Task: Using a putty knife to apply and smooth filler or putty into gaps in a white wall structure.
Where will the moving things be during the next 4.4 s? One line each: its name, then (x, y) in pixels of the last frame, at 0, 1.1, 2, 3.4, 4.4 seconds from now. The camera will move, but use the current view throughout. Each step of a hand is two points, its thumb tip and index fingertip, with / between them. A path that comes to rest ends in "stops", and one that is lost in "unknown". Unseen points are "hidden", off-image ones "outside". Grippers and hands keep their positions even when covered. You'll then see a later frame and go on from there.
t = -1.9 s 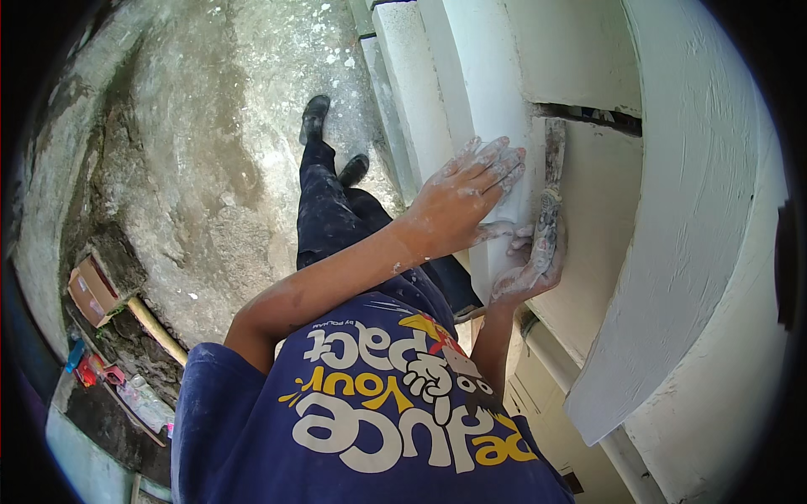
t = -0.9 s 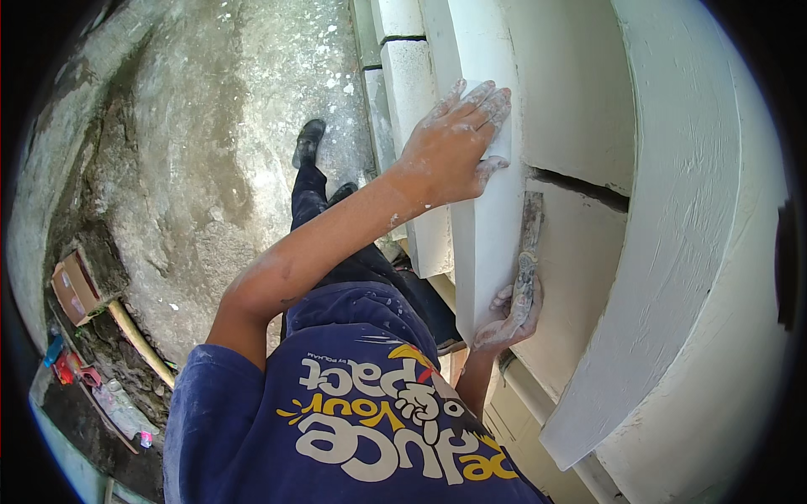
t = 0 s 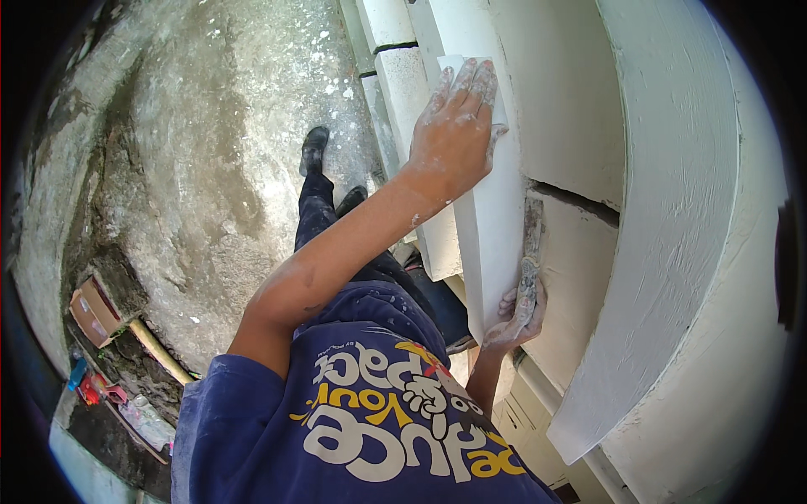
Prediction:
putty knife: (530, 262) (528, 260) (527, 260) (524, 306) (521, 331)
white sandpaper sheet: (469, 91) (492, 115) hidden (496, 255) (496, 294)
left hand: (498, 115)/(486, 73) (505, 163)/(502, 111) (499, 189)/(509, 136) (498, 289)/(514, 253) (494, 321)/(511, 292)
right hand: (529, 298)/(533, 274) (528, 295)/(534, 274) (528, 297)/(532, 273) (512, 347)/(530, 324) (510, 373)/(532, 349)

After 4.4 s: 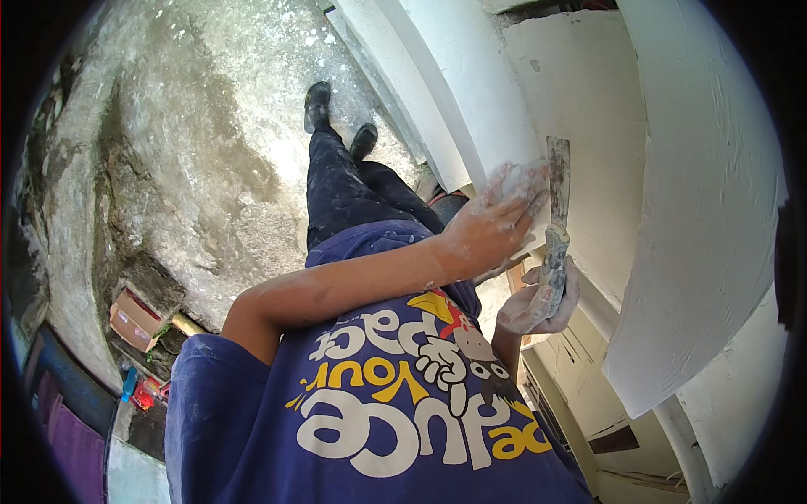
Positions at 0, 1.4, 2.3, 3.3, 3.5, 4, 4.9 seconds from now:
putty knife: (556, 234) (540, 236) (551, 260) (468, 118) (462, 120) (497, 177) (445, 237)
white sandpaper sheet: (517, 192) (320, 59) (496, 186) (412, 34) outside (440, 176) (366, 218)
left hand: (521, 226)/(535, 186) (288, 88)/(301, 62) (465, 203)/(470, 186) (359, 42)/(401, 26) outside (405, 181)/(438, 166) outside
right hand: (549, 291)/(574, 259) (528, 272)/(547, 252) (521, 308)/(557, 289) (423, 168)/(475, 157) (422, 161)/(466, 153) (436, 204)/(484, 204) (412, 256)/(431, 244)

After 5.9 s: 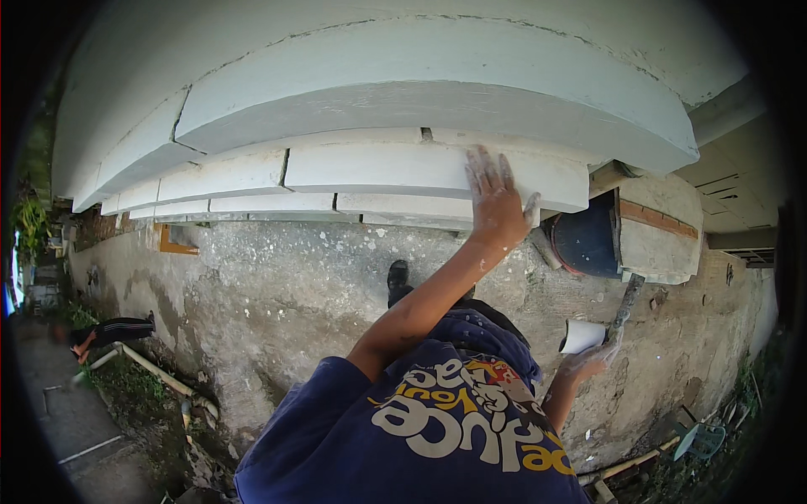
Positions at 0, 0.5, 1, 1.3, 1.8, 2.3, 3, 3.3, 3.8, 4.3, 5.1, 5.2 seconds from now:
putty knife: (624, 312) (616, 327) (615, 356) (624, 337) (623, 346) (619, 353) (620, 307) (620, 308) (605, 305) (574, 285) (533, 274) (532, 279)
white sandpaper sheet: (583, 336) (577, 346) (578, 365) (585, 354) (588, 353) (584, 359) (581, 327) (577, 327) (559, 322) (526, 307) (485, 294) (487, 297)
left hand: (538, 202)/(503, 163) (539, 194)/(503, 155) (536, 203)/(510, 162) (615, 281)/(630, 255) (609, 247)/(606, 219) (584, 238)/(584, 200) (573, 236)/(584, 195) (331, 219)/(312, 195) (486, 267)/(506, 233) (255, 196)/(247, 174) (199, 191)/(193, 185) (172, 207)/(164, 216)
right hand: (613, 340)/(618, 327) (610, 351)/(611, 338) (607, 376)/(609, 365) (613, 362)/(615, 353) (614, 367)/(614, 358) (611, 371)/(612, 362) (615, 333)/(614, 322) (613, 334)/(615, 323) (592, 333)/(596, 320) (561, 315)/(570, 304) (523, 300)/(530, 287) (524, 306)/(531, 296)

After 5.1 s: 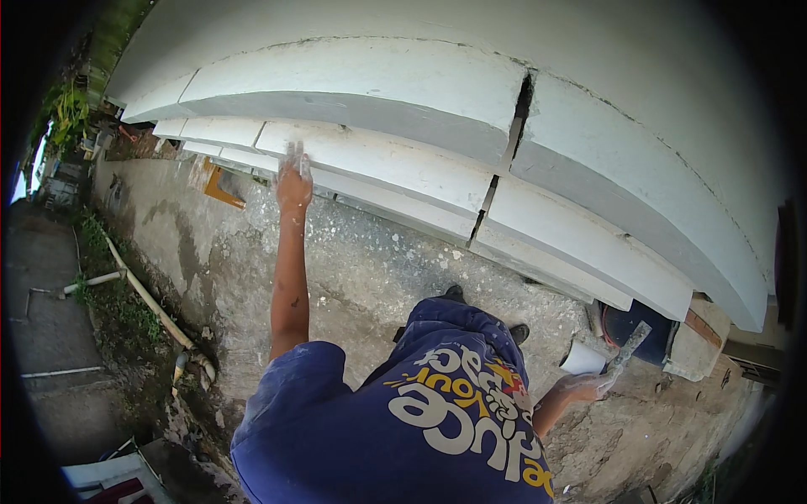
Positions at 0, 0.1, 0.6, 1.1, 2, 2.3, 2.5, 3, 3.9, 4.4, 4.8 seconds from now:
putty knife: (625, 353) (621, 355) (630, 331) (623, 333) (617, 331) (614, 327) (610, 330) (527, 307) (503, 256) stops
white sandpaper sheet: (584, 359) (580, 361) (588, 341) (583, 346) (580, 345) (578, 343) (577, 346) (538, 346) (490, 326) (450, 284) (434, 270)
left hand: (310, 161)/(300, 151) (260, 166)/(242, 172) (434, 202)/(447, 175) (313, 174)/(296, 156) (514, 212)/(476, 175) (495, 243)/(498, 222) (462, 198)/(434, 170) (478, 263)/(484, 256) (481, 319)/(495, 306) (443, 251)/(460, 264) (461, 267)/(450, 259)
right hand: (616, 373)/(617, 361) (612, 377)/(613, 367) (619, 352)/(622, 344) (617, 355)/(618, 347) (613, 351)/(613, 342) (612, 347)/(611, 336) (611, 349)/(609, 339) (544, 325)/(542, 316) (525, 282)/(515, 269) stops

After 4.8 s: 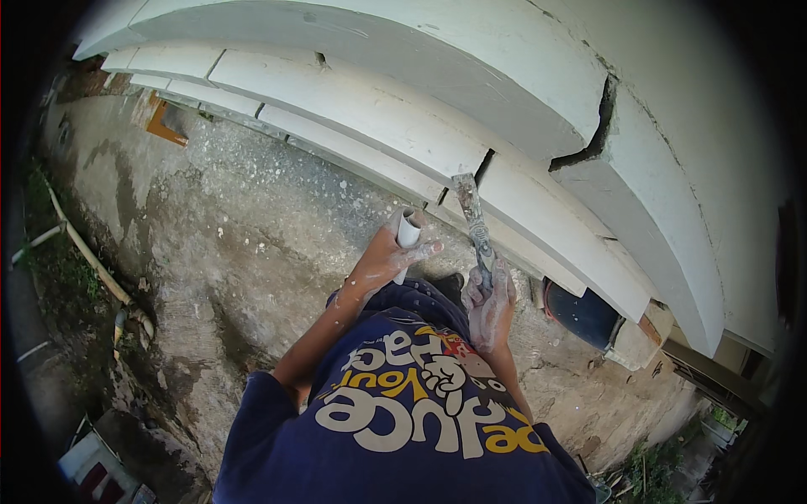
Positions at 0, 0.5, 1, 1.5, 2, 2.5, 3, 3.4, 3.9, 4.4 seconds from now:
putty knife: (478, 232) (475, 218) (452, 185) (449, 190) (441, 196) (439, 199) (435, 189) (434, 193) (429, 171) (404, 139)
white sandpaper sheet: (406, 239) (413, 224) (422, 212) (435, 203) (427, 205) (424, 209) (419, 192) (417, 196) (416, 175) (397, 144)
left hand: (438, 241)/(424, 228) (437, 237)/(425, 214) (431, 227)/(430, 178) (444, 222)/(445, 167) (437, 216)/(438, 166) (434, 213)/(437, 167) (432, 200)/(435, 161) (433, 201)/(435, 161) (428, 183)/(429, 146) (411, 155)/(403, 124)
right hand: (501, 262)/(490, 244) (498, 252)/(487, 233) (479, 205)/(469, 189) (477, 211)/(467, 197) (464, 222)/(454, 205) (456, 224)/(441, 214) (449, 212)/(437, 203) (446, 214)/(434, 204) (445, 196)/(431, 185) (422, 161)/(407, 157)

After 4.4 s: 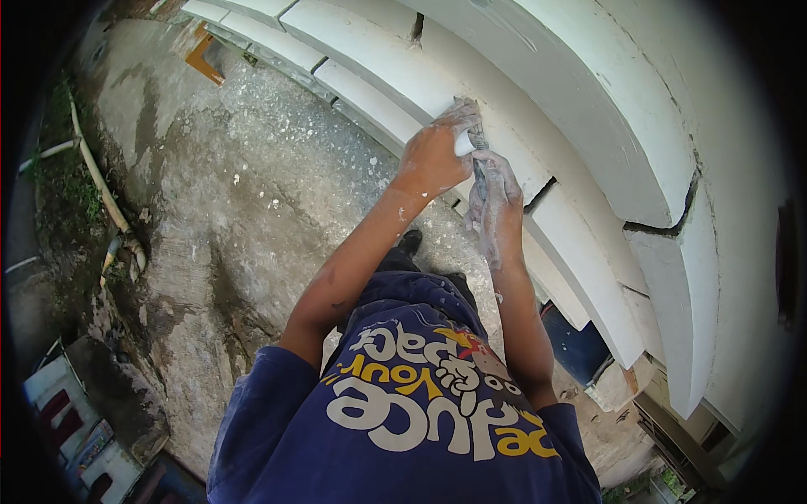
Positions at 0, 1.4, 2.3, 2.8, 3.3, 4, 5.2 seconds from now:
putty knife: (478, 142) (497, 156) (531, 188) (541, 195) (539, 191) (566, 219) (520, 166)
white sandpaper sheet: (463, 144) (487, 158) (522, 189) (529, 203) (525, 197) (540, 228) (488, 176)
left hand: (474, 158)/(474, 126) (486, 169)/(482, 124) (520, 209)/(513, 153) (531, 216)/(528, 172) (528, 206)/(525, 164) (540, 239)/(549, 202) (495, 186)/(491, 140)
right hand: (490, 170)/(475, 160) (515, 178)/(502, 170) (545, 204)/(533, 196) (562, 217)/(550, 209) (563, 216)/(551, 206) (592, 236)/(581, 227) (548, 174)/(536, 165)

